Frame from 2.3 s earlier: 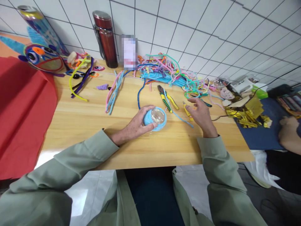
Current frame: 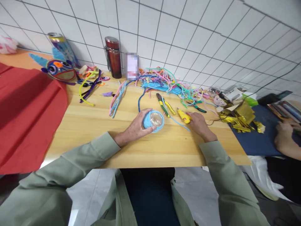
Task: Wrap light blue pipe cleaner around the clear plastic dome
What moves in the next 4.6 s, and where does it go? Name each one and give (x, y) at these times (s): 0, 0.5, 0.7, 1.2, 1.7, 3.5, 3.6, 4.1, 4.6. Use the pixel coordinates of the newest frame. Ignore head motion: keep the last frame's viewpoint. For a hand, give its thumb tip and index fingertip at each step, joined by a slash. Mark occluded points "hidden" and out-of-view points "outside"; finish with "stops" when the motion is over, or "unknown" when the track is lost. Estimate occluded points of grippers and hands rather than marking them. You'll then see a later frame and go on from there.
yellow hot glue gun: (185, 117) (176, 116) (174, 118) (171, 120) (171, 120) hidden (171, 120) stops
right hand: (190, 119)/(186, 114) (172, 121)/(173, 120) (172, 124)/(171, 123) (169, 125)/(171, 127) (169, 125)/(170, 128) unknown

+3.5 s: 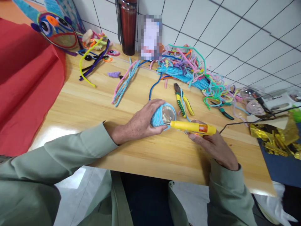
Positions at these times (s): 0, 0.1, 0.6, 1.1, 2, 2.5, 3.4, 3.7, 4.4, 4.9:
yellow hot glue gun: hidden (193, 128) (193, 128) (194, 127) (214, 109) (205, 118) (208, 121) stops
left hand: (165, 128)/(168, 103) (165, 128)/(168, 103) (165, 128)/(168, 103) (165, 128)/(168, 103) (163, 126)/(167, 104) (162, 127)/(167, 104) (166, 127)/(165, 103) (161, 120)/(166, 104) (157, 117)/(164, 103) (160, 117)/(164, 105)

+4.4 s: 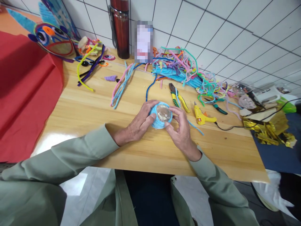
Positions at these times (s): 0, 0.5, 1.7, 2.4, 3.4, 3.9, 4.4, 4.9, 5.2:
left hand: (154, 115)/(160, 103) (156, 115)/(160, 104) (157, 117)/(162, 104) (157, 117)/(159, 105) (159, 123)/(163, 107) (157, 120)/(162, 107) (157, 117)/(160, 107) (156, 116)/(157, 108) (157, 117)/(157, 111)

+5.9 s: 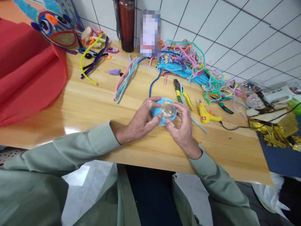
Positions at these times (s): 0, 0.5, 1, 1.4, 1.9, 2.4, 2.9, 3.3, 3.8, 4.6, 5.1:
left hand: (163, 117)/(162, 109) (162, 116)/(163, 108) (164, 120)/(164, 108) (163, 120)/(165, 108) (162, 119)/(163, 107) (162, 118)/(161, 111) (162, 118)/(161, 111) (162, 118)/(161, 111) (162, 118)/(161, 110) (163, 120)/(162, 110) (164, 127)/(164, 117)
right hand: (166, 119)/(171, 106) (168, 118)/(171, 105) (168, 118)/(172, 106) (168, 119)/(172, 106) (168, 119)/(171, 105) (168, 119)/(171, 106) (167, 119)/(172, 105) (167, 119)/(172, 105) (166, 118)/(172, 105) (165, 119)/(173, 106) (167, 125)/(175, 109)

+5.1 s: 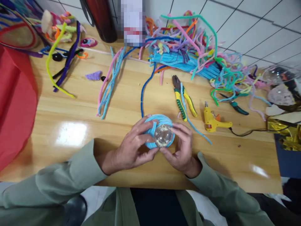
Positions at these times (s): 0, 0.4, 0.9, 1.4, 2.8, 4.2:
left hand: (158, 150)/(156, 142) (156, 149)/(155, 141) (153, 142)/(152, 134) (151, 140)/(151, 134) (150, 139)/(149, 132) (154, 143)/(151, 130)
right hand: (161, 148)/(170, 129) (159, 147)/(170, 127) (160, 141)/(168, 126) (158, 142)/(168, 127) (160, 142)/(166, 126) (160, 174)/(158, 165)

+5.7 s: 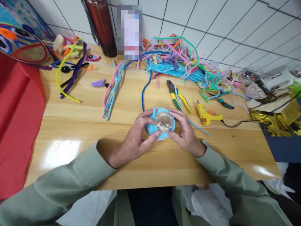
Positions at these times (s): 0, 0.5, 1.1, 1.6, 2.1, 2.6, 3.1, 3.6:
clear plastic dome wrapped in light blue pipe cleaner: (161, 124) (161, 124) (162, 124) (162, 125) (161, 124) (161, 124) (164, 125) (167, 123)
right hand: (167, 135)/(168, 113) (166, 135)/(168, 113) (165, 135)/(168, 114) (165, 135)/(168, 114) (163, 134)/(171, 123) (164, 134)/(172, 124) (164, 135)/(174, 114) (164, 133)/(176, 116)

